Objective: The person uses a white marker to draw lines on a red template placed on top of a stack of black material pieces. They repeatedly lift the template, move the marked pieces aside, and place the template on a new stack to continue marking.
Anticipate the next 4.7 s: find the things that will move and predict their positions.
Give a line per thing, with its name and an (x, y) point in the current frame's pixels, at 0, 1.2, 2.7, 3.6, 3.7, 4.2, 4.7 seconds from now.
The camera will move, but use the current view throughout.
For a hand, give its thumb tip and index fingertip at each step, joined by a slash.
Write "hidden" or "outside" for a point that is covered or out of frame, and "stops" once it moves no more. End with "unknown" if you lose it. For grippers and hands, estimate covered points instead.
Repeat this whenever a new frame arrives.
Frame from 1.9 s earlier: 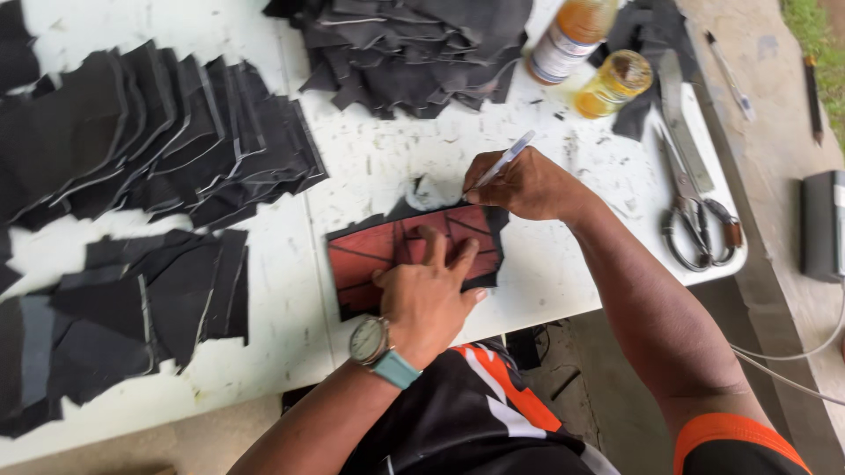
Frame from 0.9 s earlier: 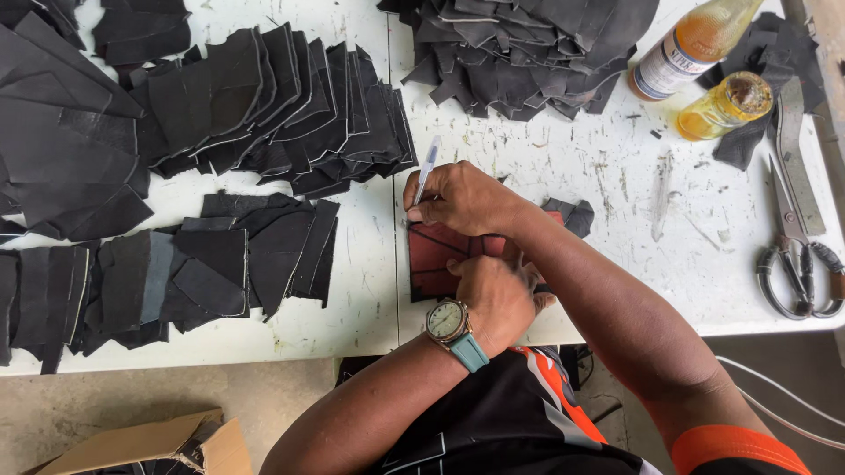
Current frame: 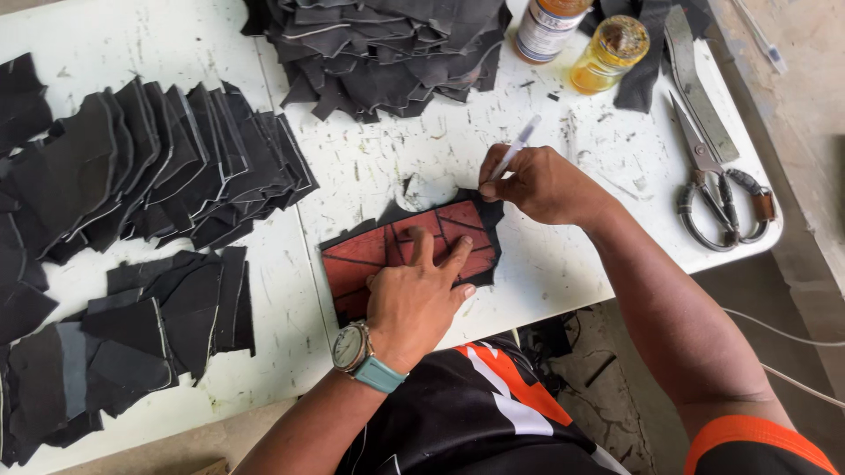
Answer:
white marker pen: (514, 149) (487, 146) (526, 190) (536, 242) (542, 248) (525, 236) (524, 237)
left hand: (473, 289)/(463, 235) (449, 264)/(466, 240) (478, 274)/(474, 232) stops
right hand: (488, 189)/(487, 189) (462, 189)/(466, 186) (498, 201)/(496, 193) (510, 259)/(506, 248) (511, 263)/(506, 255) (507, 254)/(502, 247) (503, 255)/(502, 249)

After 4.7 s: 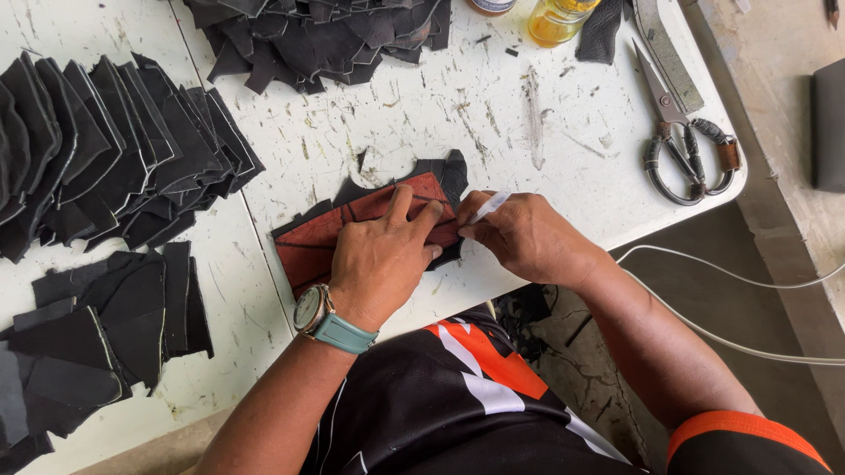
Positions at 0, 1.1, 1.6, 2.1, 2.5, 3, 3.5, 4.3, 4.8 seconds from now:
white marker pen: (486, 210) (494, 207) (440, 267) (366, 306) (496, 232) (401, 263) (349, 309) (391, 278) (345, 310)
red template with black lines: (368, 234) (370, 235) (376, 249) (373, 242) (374, 246) (365, 246) (370, 244) (362, 249) (366, 244)
left hand: (439, 254)/(432, 205) (409, 240)/(435, 212) (361, 245)/(412, 222) (353, 257)/(412, 220) (353, 251)/(412, 221) (350, 264)/(408, 222) (350, 259)/(416, 221) (351, 261)/(402, 223) (353, 250)/(409, 220)
right hand: (465, 231)/(464, 224) (458, 241)/(456, 239) (414, 294)/(397, 284) (338, 320)/(328, 309) (465, 258)/(455, 249) (379, 290)/(378, 284) (321, 324)/(311, 312) (365, 300)/(356, 292) (320, 328)/(311, 319)

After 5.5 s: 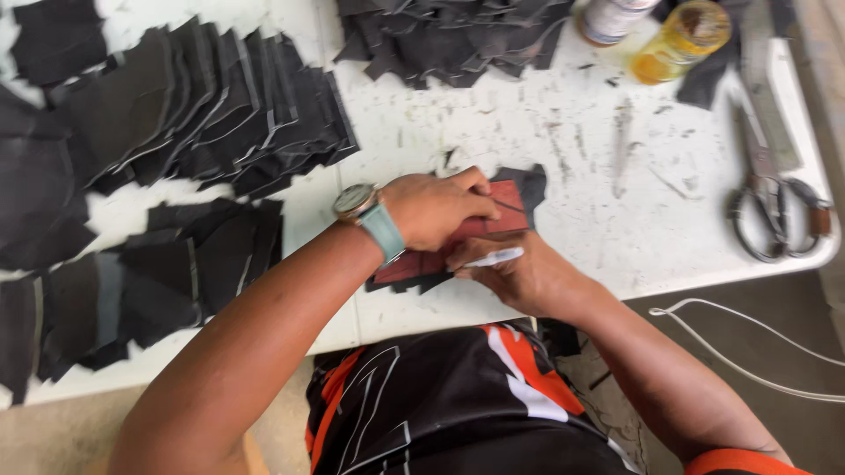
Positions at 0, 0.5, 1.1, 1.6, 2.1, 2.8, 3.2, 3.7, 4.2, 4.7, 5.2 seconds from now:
white marker pen: (491, 259) (585, 228) (377, 222) (363, 234) (373, 239) (374, 241) (376, 237) (376, 241) (376, 235) (360, 241) (363, 165)
left hand: (452, 230)/(491, 217) (462, 240)/(496, 214) (536, 268)/(506, 205) (518, 259)/(508, 212) (522, 256)/(507, 203) (523, 256)/(507, 203) (521, 258)/(508, 203) (521, 252)/(503, 202) (517, 255)/(506, 202) (520, 250)/(502, 200) (527, 257)/(509, 222)
right hand: (462, 276)/(456, 266) (551, 250)/(542, 244) (372, 256)/(379, 249) (362, 262)/(370, 254) (368, 266)/(371, 262) (370, 268)/(380, 263) (374, 270)/(387, 263) (372, 269)/(377, 262) (370, 265)/(375, 262) (361, 260)/(370, 254) (361, 202)/(359, 191)

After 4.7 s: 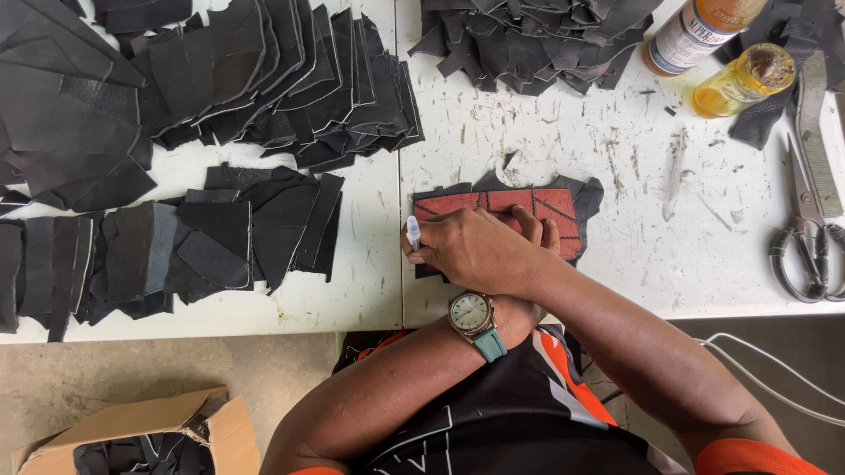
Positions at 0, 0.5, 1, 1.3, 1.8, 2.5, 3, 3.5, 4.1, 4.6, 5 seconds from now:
white marker pen: (413, 234) (427, 161) (440, 148) (507, 146) (630, 145) (610, 190) outside outside outside (470, 246) (564, 155)
red template with black lines: (496, 228) (497, 228) (495, 227) (498, 227) (507, 232) (574, 248) (535, 258) (517, 288) (517, 288) (489, 247) (558, 164)
black patchwork leather piece: (506, 223) (506, 223) (506, 223) (506, 223) (506, 223) (530, 235) (666, 107) (585, 132) outside outside outside
left hand: (556, 265)/(544, 215) (563, 273)/(546, 237) (563, 297)/(534, 251) (567, 294)/(547, 219) (530, 252)/(548, 221) (528, 300)/(504, 197) (504, 302)/(465, 201) (506, 162)/(475, 117) (501, 20)/outside (447, 192)/(438, 174) (397, 220)/(393, 200)
right hand: (413, 253)/(421, 248) (419, 197)/(418, 186) (427, 181)/(427, 174) (481, 176)/(481, 175) (597, 176)/(592, 174) (619, 215)/(634, 194) (821, 126)/outside (791, 129)/outside outside (482, 296)/(489, 222) (548, 212)/(584, 126)

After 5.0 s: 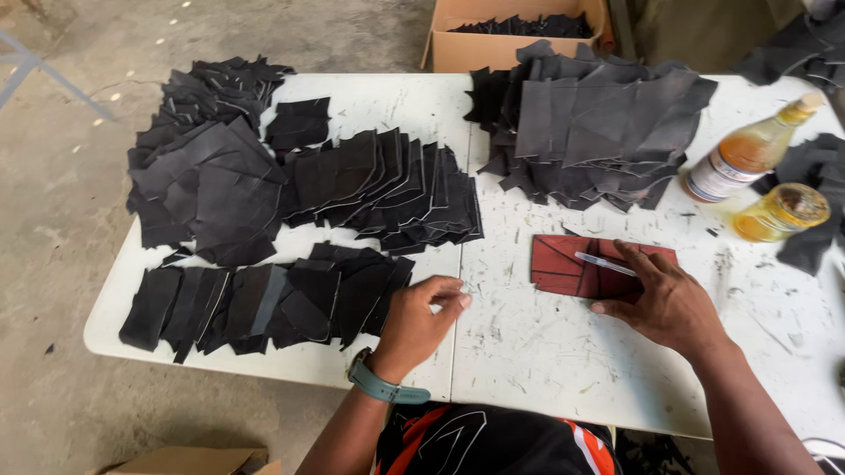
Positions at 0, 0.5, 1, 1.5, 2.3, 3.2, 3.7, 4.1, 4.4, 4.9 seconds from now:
white marker pen: (607, 264) (625, 260) stops
left hand: (467, 297)/(464, 282) (345, 275)/(331, 259) (371, 302)/(349, 272) (365, 293)/(337, 266) (360, 310)/(328, 261) (262, 277)/(247, 264) (274, 279)/(260, 267) (236, 284)/(239, 273) (239, 295)/(245, 287) (186, 325)/(154, 317)
right hand: (594, 309)/(623, 242) (482, 312)/(485, 282) (386, 279)/(403, 250) (390, 283)/(404, 247) (391, 284)/(398, 256) (403, 284)/(401, 250) (403, 286)/(398, 250) (405, 286)/(400, 250) (409, 289)/(404, 254) (419, 292)/(425, 252)

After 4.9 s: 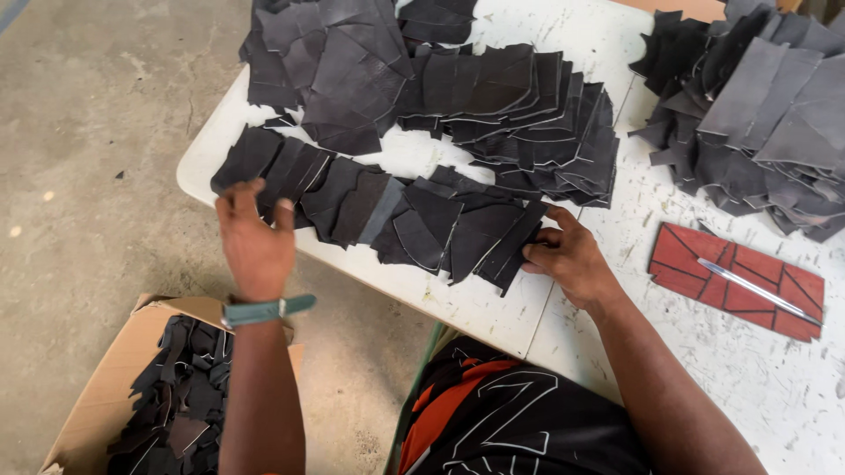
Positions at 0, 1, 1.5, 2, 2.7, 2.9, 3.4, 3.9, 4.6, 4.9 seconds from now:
black patchwork leather piece with blue stripe: (392, 215) (392, 215) (413, 194) (402, 187) (334, 148) (440, 174) (835, 339) outside (729, 354) (720, 350)
left hand: (286, 206)/(259, 189) (454, 242)/(430, 211) (439, 228)/(427, 223) (406, 208)/(406, 207) (267, 149)/(274, 158) (369, 177)/(379, 168) (721, 295)/(700, 247) (731, 349)/(711, 341) (602, 292)/(601, 262) (599, 285)/(596, 260)
right hand: (528, 251)/(542, 210) (526, 250)/(541, 195) (466, 285)/(469, 230) (445, 277)/(445, 219) (417, 268)/(418, 187) (518, 201)/(486, 168) (772, 356)/(677, 252) (787, 421)/(784, 346) outside outside

